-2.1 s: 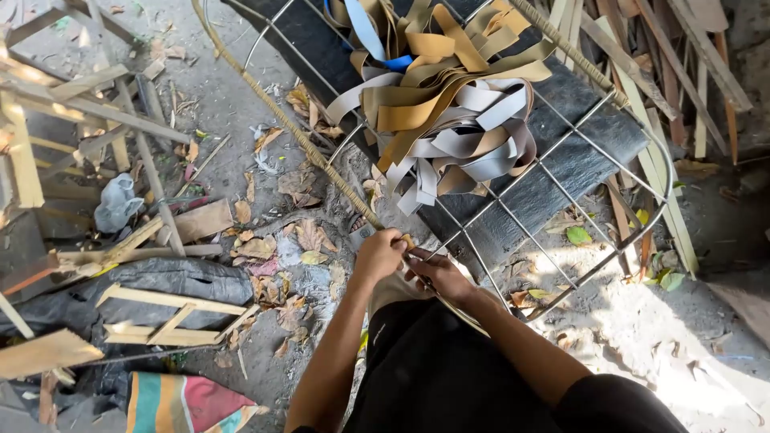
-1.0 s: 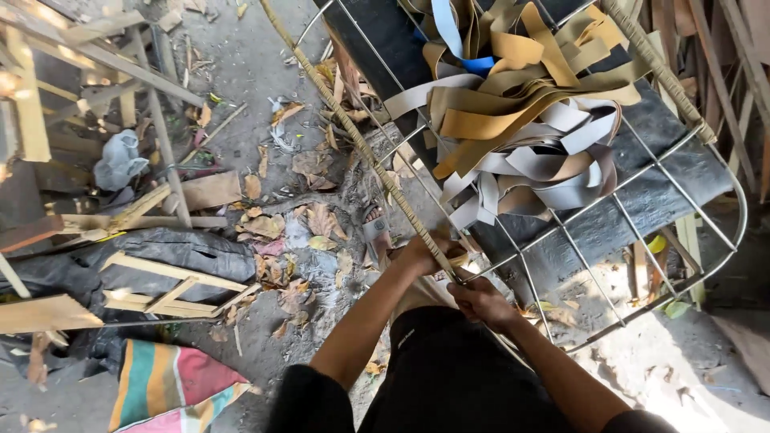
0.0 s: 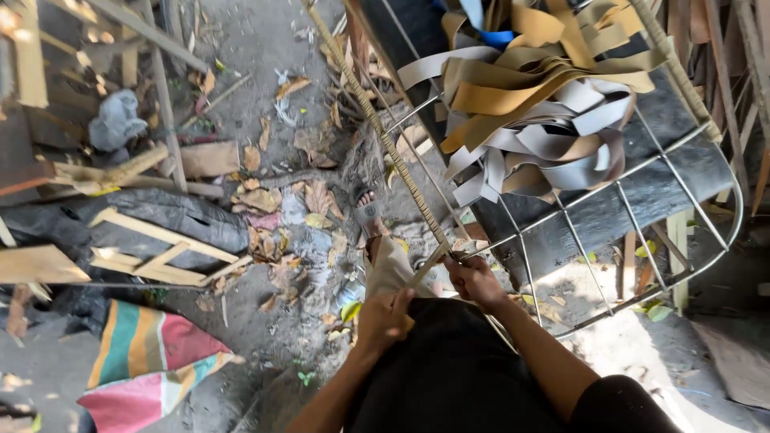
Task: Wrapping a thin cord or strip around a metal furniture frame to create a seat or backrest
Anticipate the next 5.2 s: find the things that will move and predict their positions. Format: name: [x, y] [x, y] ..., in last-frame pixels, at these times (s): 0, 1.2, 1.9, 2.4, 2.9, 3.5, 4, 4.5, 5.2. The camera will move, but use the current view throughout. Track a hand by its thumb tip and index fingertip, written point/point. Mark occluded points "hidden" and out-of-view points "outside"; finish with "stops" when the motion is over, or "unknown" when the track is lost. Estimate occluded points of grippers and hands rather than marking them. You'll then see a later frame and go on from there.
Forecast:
metal wire furniture frame: [529, 126] hidden hidden [453, 71] [529, 129] [521, 128] [536, 124] [532, 122] [521, 118]
tan wrapping strip: [425, 271] hidden hidden [441, 262] [423, 264] [449, 246] [447, 262] [420, 272] [456, 248]

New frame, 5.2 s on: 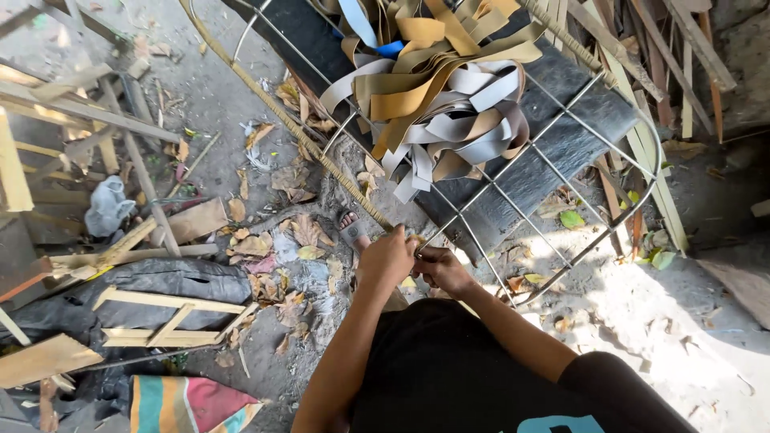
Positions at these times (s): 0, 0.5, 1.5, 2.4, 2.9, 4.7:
metal wire furniture frame: [439, 118] [448, 121] [437, 119] [472, 114] [456, 115] [374, 111]
tan wrapping strip: [415, 247] [412, 275] [414, 246] [424, 257] [401, 265] [419, 250]
left hand: [416, 244]/[405, 236] [403, 260]/[401, 270] [417, 250]/[412, 245] [428, 258]/[414, 295] [390, 275]/[376, 294] [416, 254]/[420, 264]
right hand: [412, 264]/[410, 263] [420, 266]/[418, 258] [428, 254]/[423, 266] [430, 265]/[428, 252] [419, 264]/[415, 265] [433, 272]/[418, 246]

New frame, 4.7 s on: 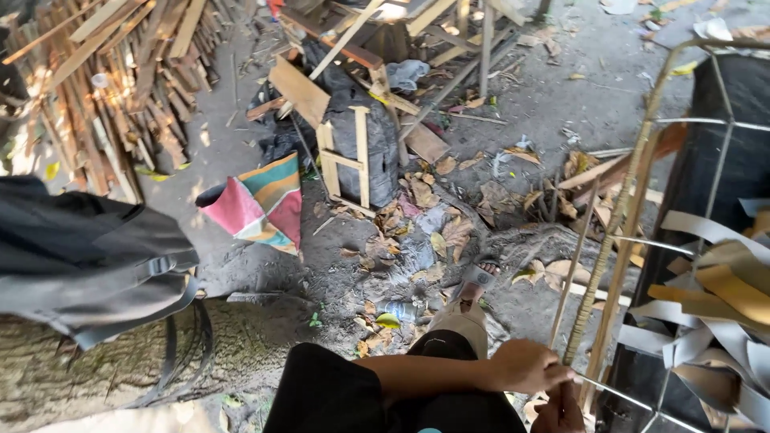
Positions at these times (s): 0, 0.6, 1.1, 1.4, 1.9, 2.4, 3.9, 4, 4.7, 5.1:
metal wire furniture frame: [710, 277] [751, 357] [705, 327] [721, 317] [712, 321] [751, 349] [727, 320] [729, 320] [737, 306] [753, 306]
tan wrapping strip: [569, 373] [555, 370] [544, 376] [546, 374] [562, 392] [544, 381] [545, 372] [547, 373] [542, 373] [539, 366]
left hand: [573, 373]/[552, 378] [548, 379]/[518, 379] [538, 388]/[537, 389] [554, 378]/[554, 381] [578, 391]/[560, 385] [562, 374]/[543, 363] [533, 373]/[511, 372] [530, 374]/[510, 372] [527, 374]/[505, 381] [525, 369]/[519, 373]
right hand: [553, 397]/[568, 369] [550, 383]/[537, 382] [565, 372]/[538, 394] [563, 373]/[539, 381] [531, 392]/[528, 393] [540, 397]/[536, 389] [543, 392]/[552, 382] [540, 391]/[545, 383] [545, 388]/[543, 383] [562, 376]/[518, 371]

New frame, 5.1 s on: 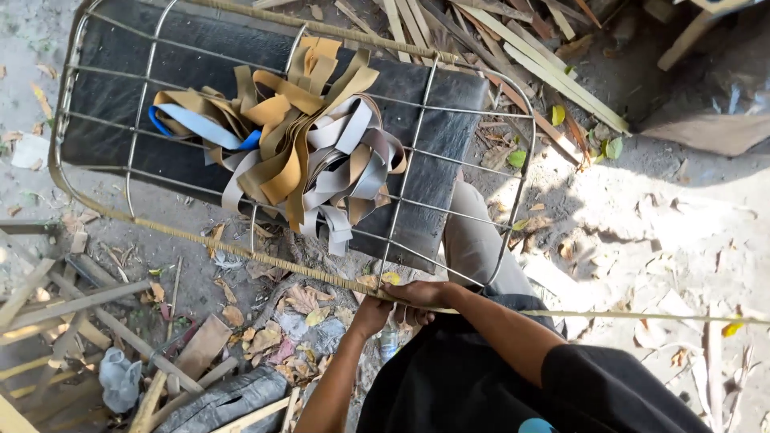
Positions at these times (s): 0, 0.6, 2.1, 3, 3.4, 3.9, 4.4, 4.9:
metal wire furniture frame: [301, 150] [293, 155] [313, 159] [315, 162] [305, 171] [299, 169] [301, 164] [295, 162]
tan wrapping strip: hidden hidden hidden [305, 280] [391, 301] stops
left hand: [392, 304]/[398, 304] [380, 311]/[390, 318] [310, 219]/[278, 210] [284, 294]/[307, 281] [397, 310]/[393, 309] [395, 302]/[396, 307] [393, 316]/[396, 338] [386, 292]/[383, 311]
right hand: [387, 286]/[393, 314] [394, 306]/[378, 298] [390, 298]/[387, 292] [394, 299]/[389, 294] [404, 301]/[393, 291] [392, 294]/[394, 308] [393, 297]/[400, 310] [395, 294]/[404, 308]

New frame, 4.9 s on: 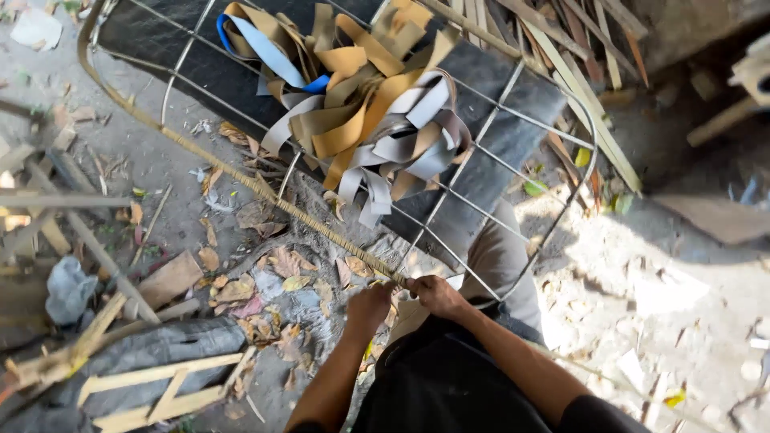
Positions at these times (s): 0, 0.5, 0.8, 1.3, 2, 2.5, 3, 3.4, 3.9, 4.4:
metal wire furniture frame: [349, 120] [358, 128] [352, 125] [353, 135] [345, 125] [346, 132] [346, 138] [346, 130] [347, 129] [354, 128]
tan wrapping strip: [398, 283] [409, 276] [413, 268] [397, 305] [407, 277] [424, 279] [409, 296] [405, 305] [420, 283] [427, 278]
left hand: [398, 276]/[386, 295] [391, 281]/[381, 271] [413, 289]/[407, 281] [389, 298]/[396, 338] [413, 274]/[405, 287] [397, 299]/[411, 309] [404, 304]/[408, 315] [400, 322]/[400, 341] [431, 269]/[428, 273] [435, 287]/[425, 271]
right hand: [409, 281]/[412, 297] [413, 286]/[416, 301] [409, 286]/[409, 299] [415, 291]/[403, 282] [406, 276]/[410, 296] [408, 294]/[410, 297] [441, 330]/[438, 312] [428, 293]/[424, 302] [421, 277]/[431, 294] [431, 296]/[438, 300]

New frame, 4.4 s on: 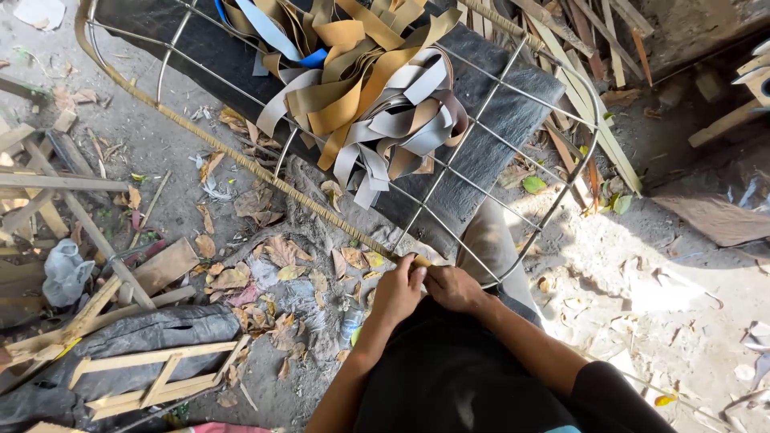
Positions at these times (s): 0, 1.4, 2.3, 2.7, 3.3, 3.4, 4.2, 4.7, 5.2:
metal wire furniture frame: [349, 108] [338, 102] [341, 104] [372, 107] [387, 113] [378, 111] [375, 116] [390, 112] [378, 116]
tan wrapping strip: [419, 262] [408, 268] [411, 287] [410, 276] [414, 294] [408, 293] [416, 266] [413, 277] [417, 291]
left hand: [426, 270]/[417, 255] [392, 274]/[392, 277] [400, 268]/[405, 298] [414, 285]/[402, 277] [414, 309]/[418, 324] [402, 309]/[401, 327] [395, 283]/[390, 273] [415, 274]/[399, 281] [416, 294]/[426, 316]
right hand: [422, 280]/[429, 285] [406, 267]/[414, 291] [426, 286]/[428, 286] [424, 289]/[425, 289] [420, 283]/[425, 287] [431, 295]/[421, 288] [418, 275]/[420, 285] [428, 280]/[416, 271] [425, 285]/[424, 285]

